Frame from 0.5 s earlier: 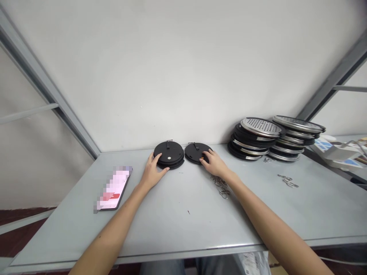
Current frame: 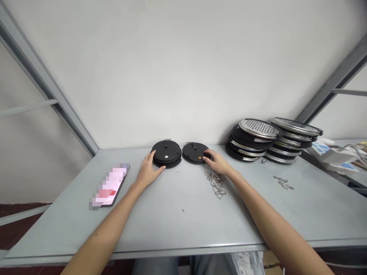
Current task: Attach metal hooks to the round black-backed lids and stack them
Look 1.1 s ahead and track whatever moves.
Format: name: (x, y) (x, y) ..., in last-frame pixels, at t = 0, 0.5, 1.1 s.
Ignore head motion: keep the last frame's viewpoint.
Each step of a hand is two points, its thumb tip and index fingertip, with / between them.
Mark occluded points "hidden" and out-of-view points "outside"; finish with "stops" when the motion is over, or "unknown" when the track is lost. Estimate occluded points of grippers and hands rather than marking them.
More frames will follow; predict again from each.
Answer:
left hand: (163, 166)/(156, 150) (171, 170)/(173, 157) (182, 188)/(185, 178)
right hand: (203, 157)/(202, 152) (195, 169)/(191, 162) (189, 180)/(184, 174)

